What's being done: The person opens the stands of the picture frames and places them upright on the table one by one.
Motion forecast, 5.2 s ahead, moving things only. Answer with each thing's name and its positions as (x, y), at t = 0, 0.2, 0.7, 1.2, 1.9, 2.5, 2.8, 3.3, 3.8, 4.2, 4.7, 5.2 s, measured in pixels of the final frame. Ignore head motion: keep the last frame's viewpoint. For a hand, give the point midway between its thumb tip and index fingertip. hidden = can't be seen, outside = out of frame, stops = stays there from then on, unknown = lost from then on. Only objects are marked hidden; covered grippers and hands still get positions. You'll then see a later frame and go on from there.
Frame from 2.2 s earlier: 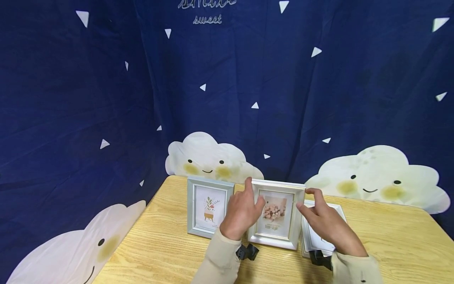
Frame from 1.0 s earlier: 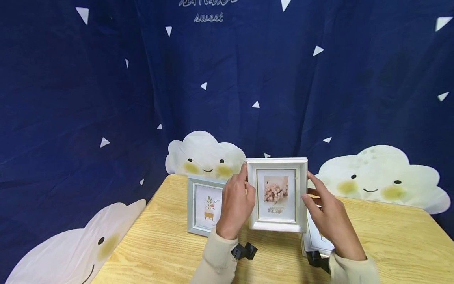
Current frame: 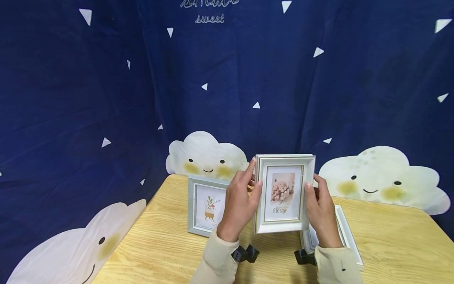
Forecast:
white picture frame with pink flower photo: (283, 195) (287, 197) (292, 201) (295, 202) (295, 203) (294, 202) (295, 204) (295, 204) (296, 204) (295, 204) (292, 204) (287, 205)
left hand: (260, 170) (264, 171) (274, 176) (275, 178) (268, 220) (266, 224) (264, 219) (259, 211) (257, 204) (259, 203) (270, 183) (266, 190)

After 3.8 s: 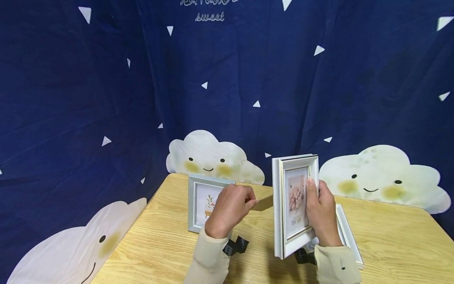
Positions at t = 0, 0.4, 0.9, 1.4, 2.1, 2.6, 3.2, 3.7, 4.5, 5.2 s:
white picture frame with pink flower photo: (296, 203) (295, 203) (292, 203) (287, 204) (279, 212) (275, 217) (272, 219) stops
left hand: (258, 202) (259, 202) (270, 182) (266, 189) (257, 199) (253, 201) (249, 204) (250, 202) (254, 195) (253, 192)
right hand: (309, 181) (309, 181) (308, 181) (304, 182) (297, 192) (291, 195) (287, 199) (287, 198) (295, 190) (295, 191)

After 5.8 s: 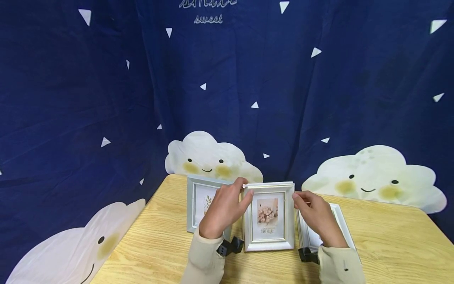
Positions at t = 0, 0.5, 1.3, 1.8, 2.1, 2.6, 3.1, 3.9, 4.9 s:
left hand: (252, 187) (252, 184) (255, 184) (258, 186) (268, 186) (315, 202) (335, 210) (315, 210) (318, 206)
right hand: (295, 193) (296, 196) (295, 198) (296, 197) (306, 195) (333, 203) (344, 210) (338, 213) (352, 209)

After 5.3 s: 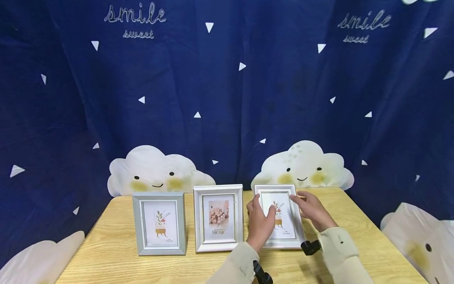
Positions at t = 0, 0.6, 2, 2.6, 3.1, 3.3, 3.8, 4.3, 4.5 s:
white picture frame with plant illustration: (277, 216) (282, 217) (284, 220) (285, 221) (285, 221) (285, 220) (287, 213) (291, 200) (291, 197)
left hand: (267, 199) (269, 204) (266, 214) (265, 219) (266, 223) (266, 223) (266, 215) (268, 203) (269, 201)
right hand: (296, 195) (304, 196) (310, 209) (308, 216) (308, 217) (307, 217) (310, 209) (312, 193) (312, 190)

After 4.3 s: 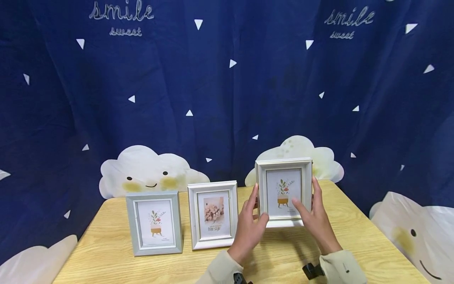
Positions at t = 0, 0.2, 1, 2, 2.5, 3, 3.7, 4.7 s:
white picture frame with plant illustration: (284, 194) (284, 190) (290, 193) (300, 201) (303, 200) (301, 201) (302, 201) (297, 207)
left hand: (262, 198) (263, 195) (275, 202) (282, 209) (281, 228) (281, 229) (271, 220) (258, 209)
right hand: (304, 186) (304, 183) (309, 177) (311, 184) (312, 183) (311, 183) (311, 182) (302, 187)

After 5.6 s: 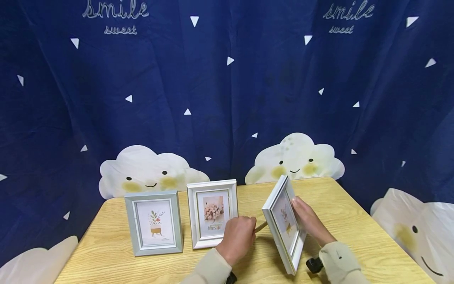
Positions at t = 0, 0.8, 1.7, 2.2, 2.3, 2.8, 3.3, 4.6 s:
white picture frame with plant illustration: (285, 223) (282, 226) (283, 227) (282, 226) (283, 226) (282, 225) (282, 225) (279, 215)
left hand: (254, 230) (251, 231) (254, 215) (266, 215) (267, 217) (272, 221) (271, 224) (262, 197)
right hand: (291, 199) (293, 203) (297, 199) (295, 194) (295, 194) (295, 194) (297, 195) (304, 199)

